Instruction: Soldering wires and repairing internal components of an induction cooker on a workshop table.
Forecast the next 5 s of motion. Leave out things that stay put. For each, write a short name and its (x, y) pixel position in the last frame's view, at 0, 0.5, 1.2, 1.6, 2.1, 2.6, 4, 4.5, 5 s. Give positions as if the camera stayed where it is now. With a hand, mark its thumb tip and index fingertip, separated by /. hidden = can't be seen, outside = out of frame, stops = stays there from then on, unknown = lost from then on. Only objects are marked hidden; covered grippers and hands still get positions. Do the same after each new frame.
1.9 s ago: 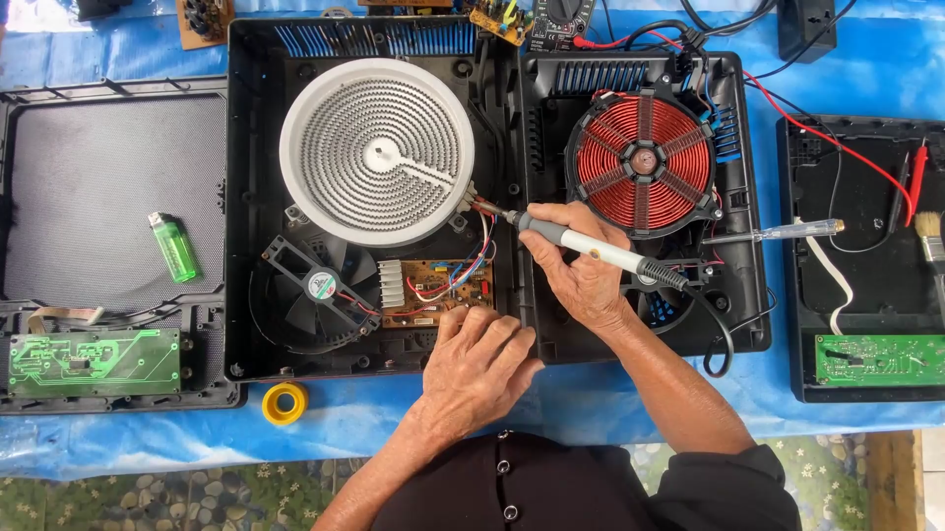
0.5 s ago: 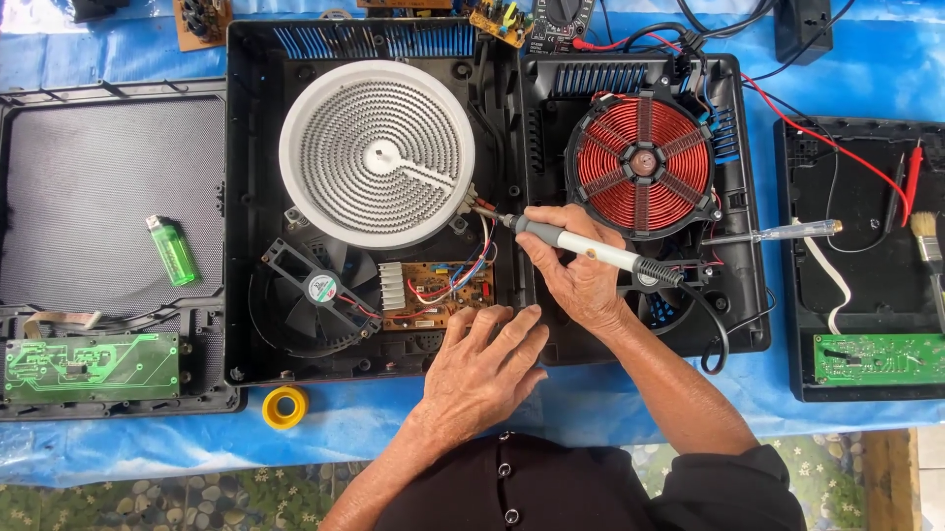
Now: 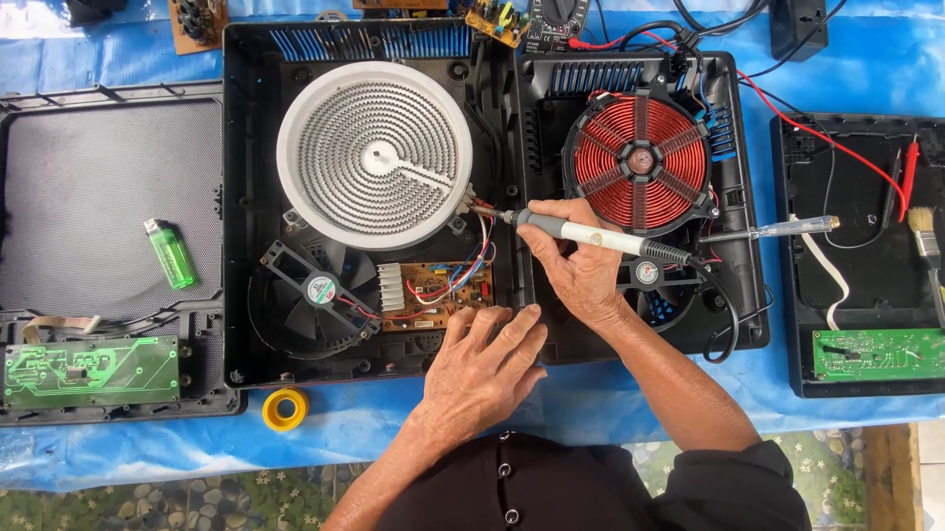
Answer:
white and grey soldering iron: (579, 233) (580, 230) (592, 234) (577, 237) (590, 240) (614, 239) (578, 231) (604, 253) (591, 250)
left hand: (540, 360)/(538, 328) (541, 363)/(539, 327) (542, 361)/(538, 328) (541, 361)/(538, 328) (542, 363)/(543, 331) (544, 372)/(544, 354) stops
right hand: (522, 228)/(535, 206) (525, 224)/(536, 204) (539, 223)/(548, 205) (523, 228)/(534, 212) (529, 222)/(540, 216) (556, 223)/(562, 220) (521, 221)/(532, 213) (540, 241)/(548, 244) (527, 242)/(536, 245)

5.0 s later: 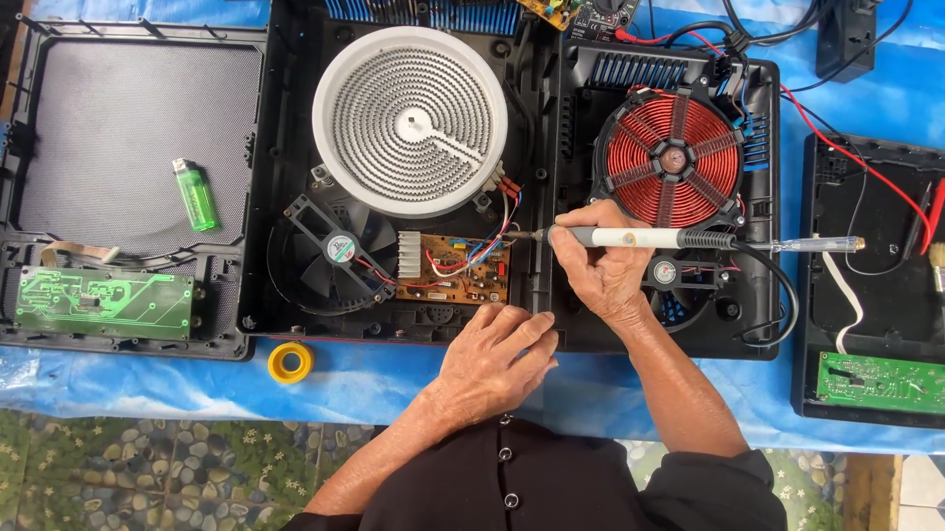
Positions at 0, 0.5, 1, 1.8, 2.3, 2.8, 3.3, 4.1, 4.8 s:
white and grey soldering iron: (616, 237) (615, 235) (612, 248) (605, 251) (595, 257) (598, 260) (598, 266) (592, 258) (547, 277)
left hand: (553, 354)/(554, 338) (553, 352)/(555, 337) (554, 358)/(559, 338) (464, 268)/(453, 267) (461, 268)/(453, 266) (469, 261)/(459, 264) (445, 261)/(449, 262) (374, 281)/(375, 316) (373, 294)/(387, 277)
right hand: (553, 222)/(561, 226) (555, 220)/(562, 226) (550, 238)/(551, 237) (540, 242)/(543, 238) (535, 242)/(539, 238) (538, 245)/(541, 240) (535, 252)/(536, 247) (526, 251)/(528, 246) (487, 275)/(485, 258)

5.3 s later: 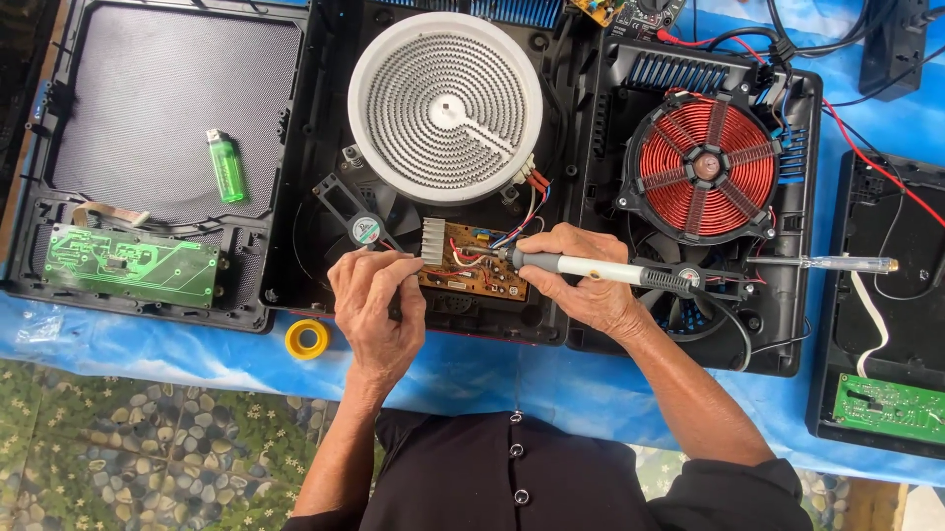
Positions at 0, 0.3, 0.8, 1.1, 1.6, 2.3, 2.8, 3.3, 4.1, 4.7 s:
white and grey soldering iron: (579, 267) (573, 269) (571, 267) (607, 263) stops
left hand: (409, 273)/(423, 262) (412, 276)/(429, 267) (409, 275)/(429, 263) (398, 288)/(411, 266) (486, 317)/(498, 297) (494, 317)/(494, 303) (475, 292)/(496, 282) (478, 290)/(488, 291) (483, 282)/(491, 277) (467, 286)/(488, 277)
right hand: (516, 264)/(517, 244) (514, 268)/(516, 248) (513, 265)/(516, 247) (536, 259)/(541, 246) (543, 266)/(547, 265) stops

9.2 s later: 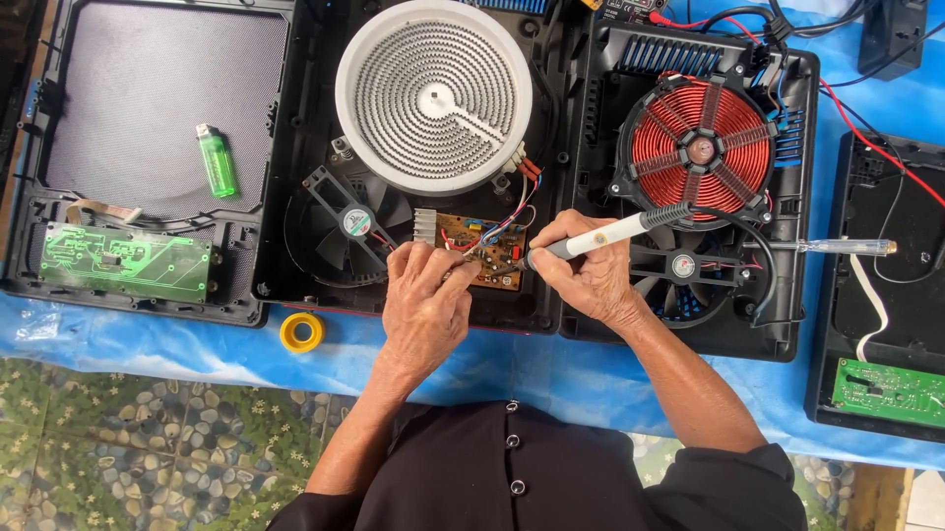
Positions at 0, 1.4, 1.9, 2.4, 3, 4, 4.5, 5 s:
white and grey soldering iron: (589, 240) (591, 239) (604, 235) (629, 233) (626, 238) (619, 239) (619, 240) (610, 241)
left hand: (455, 276)/(478, 270) (455, 277)/(477, 268) (453, 280)/(477, 267) (361, 264)/(365, 231) (404, 275)/(363, 218) (411, 280)/(363, 214) (418, 280)/(365, 223) (411, 284)/(372, 220)
right hand: (532, 246)/(535, 252) (531, 242)/(533, 249) (540, 238)/(540, 241) (556, 226)/(557, 227) (552, 229)/(554, 228) (547, 229)/(548, 226) (547, 229)/(548, 226) (555, 228)/(561, 233)

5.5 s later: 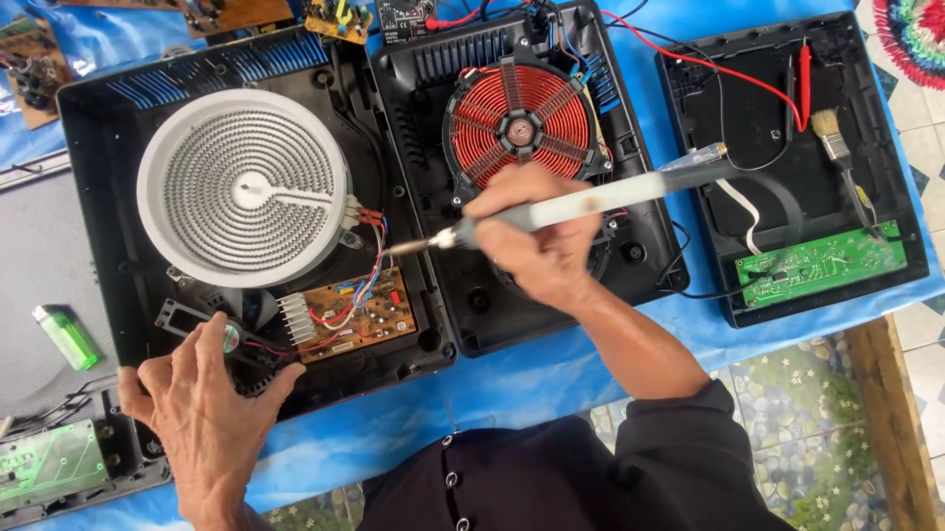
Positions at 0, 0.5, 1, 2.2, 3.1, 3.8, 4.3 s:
white and grey soldering iron: (561, 209) (633, 197) (577, 209) (537, 190) (524, 144) (592, 207) (593, 216)
left hand: (302, 374)/(220, 321) (303, 373)/(222, 322) (303, 371)/(233, 327) stops
right hand: (483, 219)/(477, 212) (554, 192)/(552, 180) (516, 204)/(519, 196) (481, 198)/(492, 192) (471, 168)/(489, 167) (529, 214)/(536, 226) (539, 223)/(545, 234)

